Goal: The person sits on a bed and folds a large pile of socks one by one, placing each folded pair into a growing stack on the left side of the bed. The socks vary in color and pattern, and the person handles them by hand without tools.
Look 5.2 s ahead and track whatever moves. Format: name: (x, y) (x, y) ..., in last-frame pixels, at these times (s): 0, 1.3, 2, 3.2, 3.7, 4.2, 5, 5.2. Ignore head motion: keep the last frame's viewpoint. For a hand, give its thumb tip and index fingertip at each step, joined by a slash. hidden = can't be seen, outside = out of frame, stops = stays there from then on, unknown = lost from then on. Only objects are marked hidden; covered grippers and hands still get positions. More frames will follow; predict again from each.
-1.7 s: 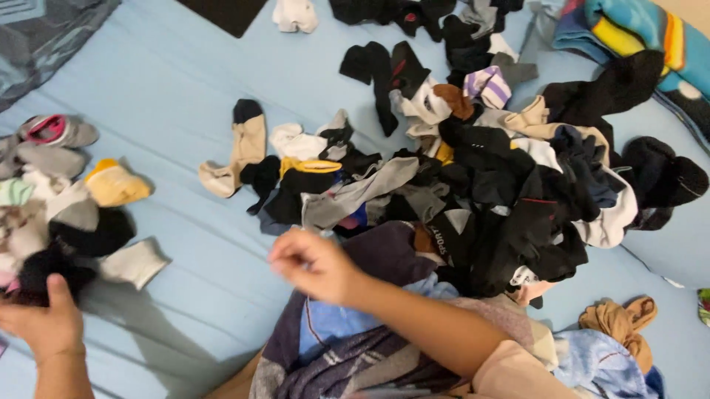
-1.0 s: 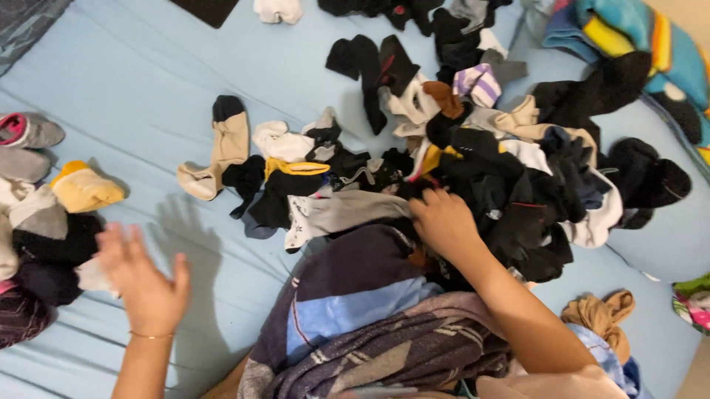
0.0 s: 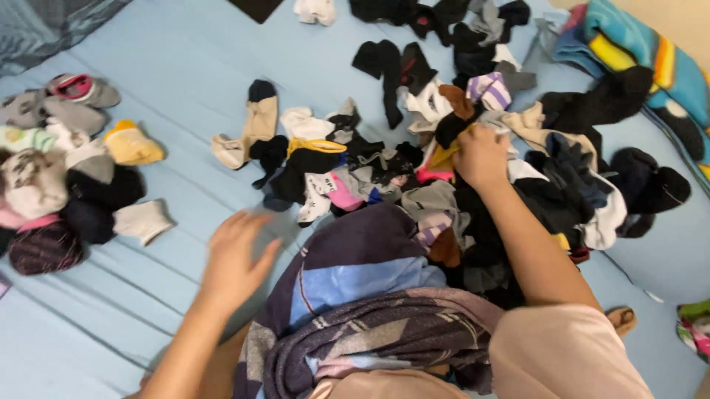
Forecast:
yellow cherry sock pair: (446, 155) (434, 283) (380, 275) (376, 258) (373, 259) (367, 248) (339, 284) (339, 289)
left hand: (277, 241)/(270, 212) (352, 281)/(348, 261) (347, 272)/(346, 264) (401, 320)/(407, 308) (385, 272)/(376, 254) (370, 246)/(362, 232) (333, 271)/(340, 264) (333, 276)/(339, 269)
right hand: (462, 150)/(465, 143) (477, 270)/(469, 259) (387, 258)/(394, 236) (402, 276)/(406, 264) (391, 293)/(386, 281) (383, 257)/(382, 242) (371, 289)/(362, 262) (365, 294)/(363, 276)

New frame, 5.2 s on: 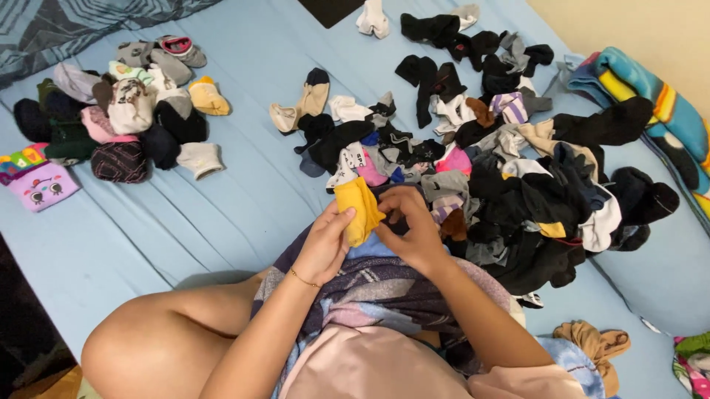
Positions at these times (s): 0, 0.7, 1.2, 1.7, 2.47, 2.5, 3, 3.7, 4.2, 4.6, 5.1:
yellow cherry sock pair: (358, 209) (360, 219) (359, 218) (373, 219) (367, 213) (368, 219) (263, 179) (163, 69) stops
bright pink ankle sock: (372, 170) (372, 170) (372, 170) (372, 170) (372, 170) (372, 170) (372, 170) (366, 166) (391, 152) (412, 160) (393, 216)
left hand: (353, 205)/(359, 203) (359, 215)/(356, 200) (359, 218)/(349, 215) (359, 225)/(349, 206) (365, 246)/(352, 237) (356, 237)/(337, 220) (258, 165)/(242, 161) (266, 157)/(242, 152) (316, 160)/(314, 153) (380, 192)/(366, 154) (357, 211)/(353, 207)
right hand: (378, 224)/(379, 205) (379, 232)/(382, 226) (367, 245)/(372, 216) (387, 217)/(382, 197) (368, 214)/(393, 224) (368, 219)/(394, 227) (371, 206)/(373, 200) (363, 172)/(367, 168) (399, 170)/(400, 162) (429, 169)/(420, 158) (424, 194)/(433, 206)

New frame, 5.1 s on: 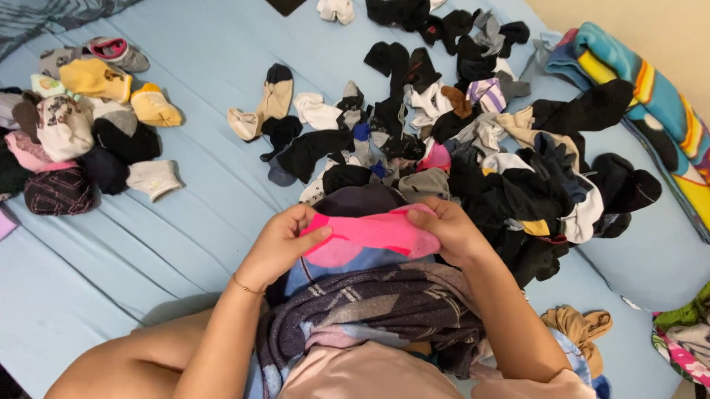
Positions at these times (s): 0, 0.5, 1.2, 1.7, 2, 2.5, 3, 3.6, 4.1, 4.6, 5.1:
bright pink ankle sock: (369, 235) (367, 245) (366, 235) (371, 236) (368, 233) (371, 234) (368, 232) (381, 251) (381, 251) (366, 253) (375, 250)
bright pink ankle sock: (435, 156) (435, 156) (435, 156) (435, 156) (435, 156) (435, 156) (430, 154) (352, 245) (337, 224) (366, 237) (373, 240)
left hand: (331, 231)/(326, 226) (322, 269)/(328, 256) (368, 266)/(371, 250) (368, 271)/(371, 252) (370, 269)/(370, 251) (402, 278)/(407, 238) (404, 281)/(404, 239) (363, 240)/(355, 221) (294, 214)/(273, 202) (341, 255)/(337, 235) (343, 255)/(326, 236)
right hand: (401, 210)/(412, 222) (410, 247)/(409, 243) (399, 245)/(396, 232) (411, 229)/(412, 224) (409, 213)/(409, 208) (418, 217)/(416, 205) (433, 150)/(438, 152) (395, 232)/(375, 227) (390, 232)/(386, 228) (410, 210)/(410, 204) (418, 233)/(418, 225)

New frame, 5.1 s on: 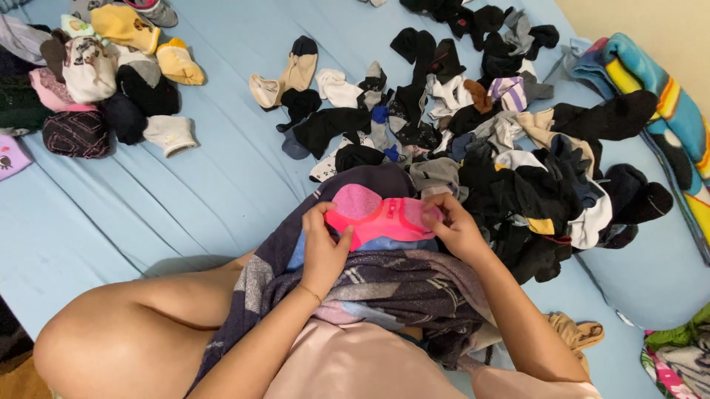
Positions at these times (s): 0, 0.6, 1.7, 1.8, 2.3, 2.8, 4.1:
bright pink ankle sock: (382, 225) (381, 214) (374, 198) (372, 193) (357, 213) (350, 229) (347, 242)
bright pink ankle sock: (380, 216) (380, 209) (373, 195) (372, 190) (356, 211) (350, 229) (347, 242)
left hand: (349, 227)/(335, 207) (360, 181)/(358, 149) (378, 220)/(372, 196) (370, 229)/(357, 203) (359, 221)/(359, 203) (341, 240)/(333, 214) (346, 243)/(340, 216)
right hand: (425, 215)/(426, 209) (416, 260)/(390, 243) (384, 228)/(373, 210) (386, 218)/(378, 200) (363, 218)/(362, 204) (393, 219)/(371, 199) (363, 277)/(369, 236)

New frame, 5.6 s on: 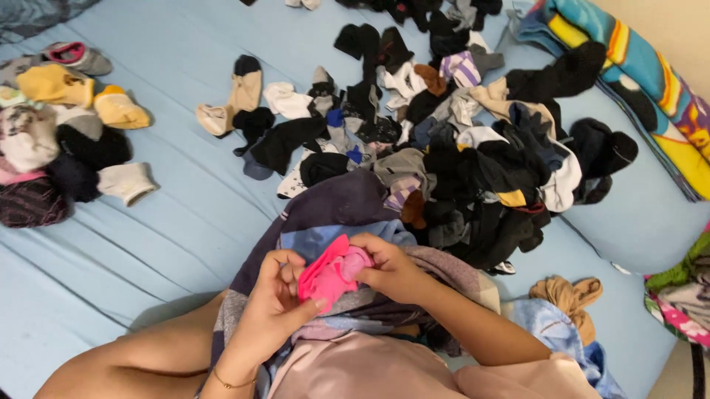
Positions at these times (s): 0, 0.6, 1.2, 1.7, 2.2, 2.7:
bright pink ankle sock: (333, 272) (327, 263) (296, 234) (245, 253) (211, 244) (225, 204)
bright pink ankle sock: (333, 272) (327, 263) (296, 234) (245, 253) (211, 244) (225, 204)
black sock with pale pink pattern: (379, 131) (379, 131) (379, 131) (379, 131) (371, 136) (300, 119)
left hand: (321, 297)/(304, 267) (307, 282)/(295, 284) (311, 274)/(297, 286) (257, 258)/(239, 227) (211, 241)/(190, 220) (195, 201)/(223, 174)
right hand: (354, 272)/(342, 250) (346, 264)/(352, 252) (320, 229)/(339, 244) (346, 175)/(353, 182) (370, 150)/(368, 127) (313, 128)/(299, 130)

